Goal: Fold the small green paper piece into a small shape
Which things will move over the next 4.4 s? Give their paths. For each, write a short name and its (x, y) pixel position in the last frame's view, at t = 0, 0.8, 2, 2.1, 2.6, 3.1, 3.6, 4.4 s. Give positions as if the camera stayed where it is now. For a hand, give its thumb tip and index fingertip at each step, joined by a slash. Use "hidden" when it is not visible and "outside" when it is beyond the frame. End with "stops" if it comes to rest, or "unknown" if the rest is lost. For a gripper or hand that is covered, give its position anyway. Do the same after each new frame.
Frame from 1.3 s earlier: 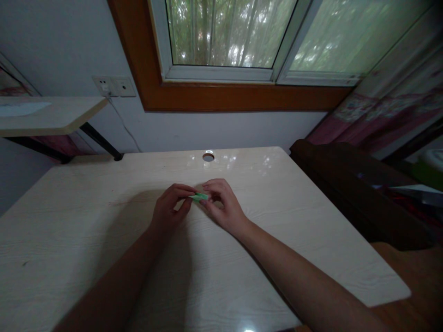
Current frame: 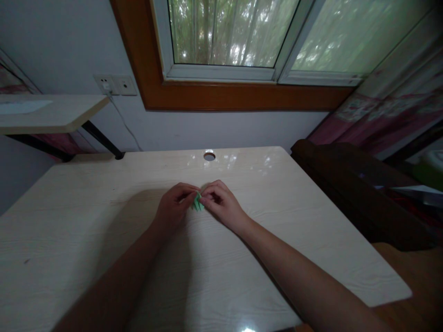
right hand: (200, 200)/(202, 199) (202, 200)/(202, 194) (209, 198)/(206, 197) (209, 198)/(205, 195) (209, 199)/(204, 196) (209, 198)/(205, 196) (208, 199)/(204, 195) (209, 203)/(203, 199)

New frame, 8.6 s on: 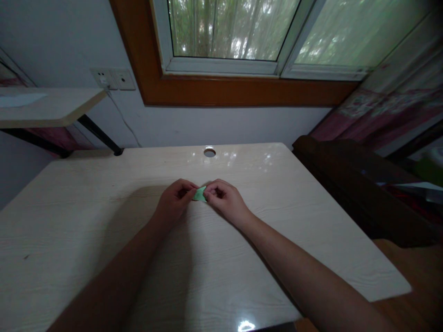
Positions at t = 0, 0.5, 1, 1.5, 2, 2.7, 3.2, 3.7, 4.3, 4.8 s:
left hand: (196, 191)/(194, 193) (195, 189)/(193, 192) (197, 192)/(194, 191) (201, 197)/(197, 196) (202, 199)/(200, 198) (198, 193)/(197, 186) (196, 191)/(195, 185) (199, 199)/(198, 193) (199, 202)/(202, 199) (197, 199)/(201, 199)
right hand: (205, 194)/(206, 195) (207, 194)/(207, 194) (207, 193)/(208, 191) (207, 192)/(210, 189) (208, 190)/(210, 185) (207, 197)/(201, 189) (205, 196)/(205, 193) stops

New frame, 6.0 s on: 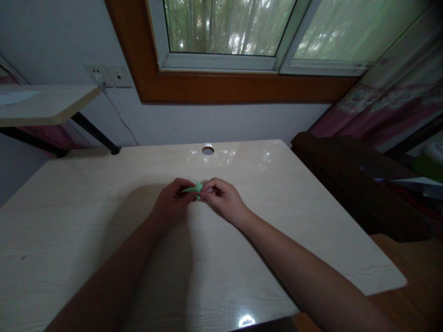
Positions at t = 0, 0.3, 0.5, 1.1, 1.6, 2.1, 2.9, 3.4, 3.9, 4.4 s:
right hand: (201, 195)/(203, 193) (202, 193)/(205, 191) (203, 192)/(205, 190) (205, 191)/(205, 191) (201, 195)/(204, 191) (201, 196)/(205, 184) (202, 194)/(198, 190) (206, 190)/(206, 189) stops

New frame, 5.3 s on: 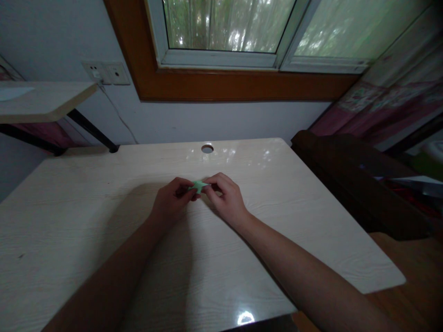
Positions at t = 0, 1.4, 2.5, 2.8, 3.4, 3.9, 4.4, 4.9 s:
small green folded paper: (199, 186) (197, 189) (196, 191) (194, 190) (196, 189) (198, 199) (198, 199) (195, 204)
left hand: (197, 192)/(192, 187) (192, 191)/(192, 189) (194, 188)/(191, 190) (198, 192)/(193, 190) (193, 188)/(194, 182) (198, 194)/(197, 196) stops
right hand: (207, 187)/(203, 187) (204, 190)/(204, 192) (201, 192)/(200, 194) (201, 191)/(199, 195) (206, 186)/(205, 190) (204, 187)/(203, 193) (202, 191)/(202, 194) (199, 198)/(199, 200)

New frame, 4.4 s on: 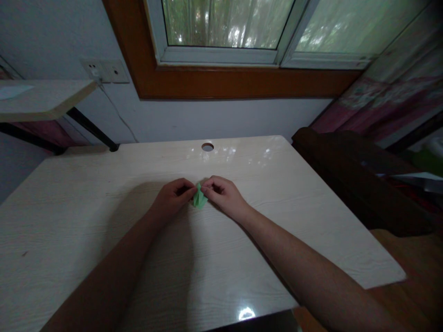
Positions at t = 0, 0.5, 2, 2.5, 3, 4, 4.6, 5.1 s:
small green folded paper: (199, 196) (196, 202) (198, 196) (197, 197) (197, 198) (199, 200) (205, 198) (204, 184)
right hand: (202, 189)/(202, 192) (200, 196)/(200, 197) (200, 193)/(200, 195) (201, 193)/(202, 196) (202, 190)/(201, 194) (201, 191)/(201, 195) (202, 189)/(202, 193) (202, 189)/(202, 183)

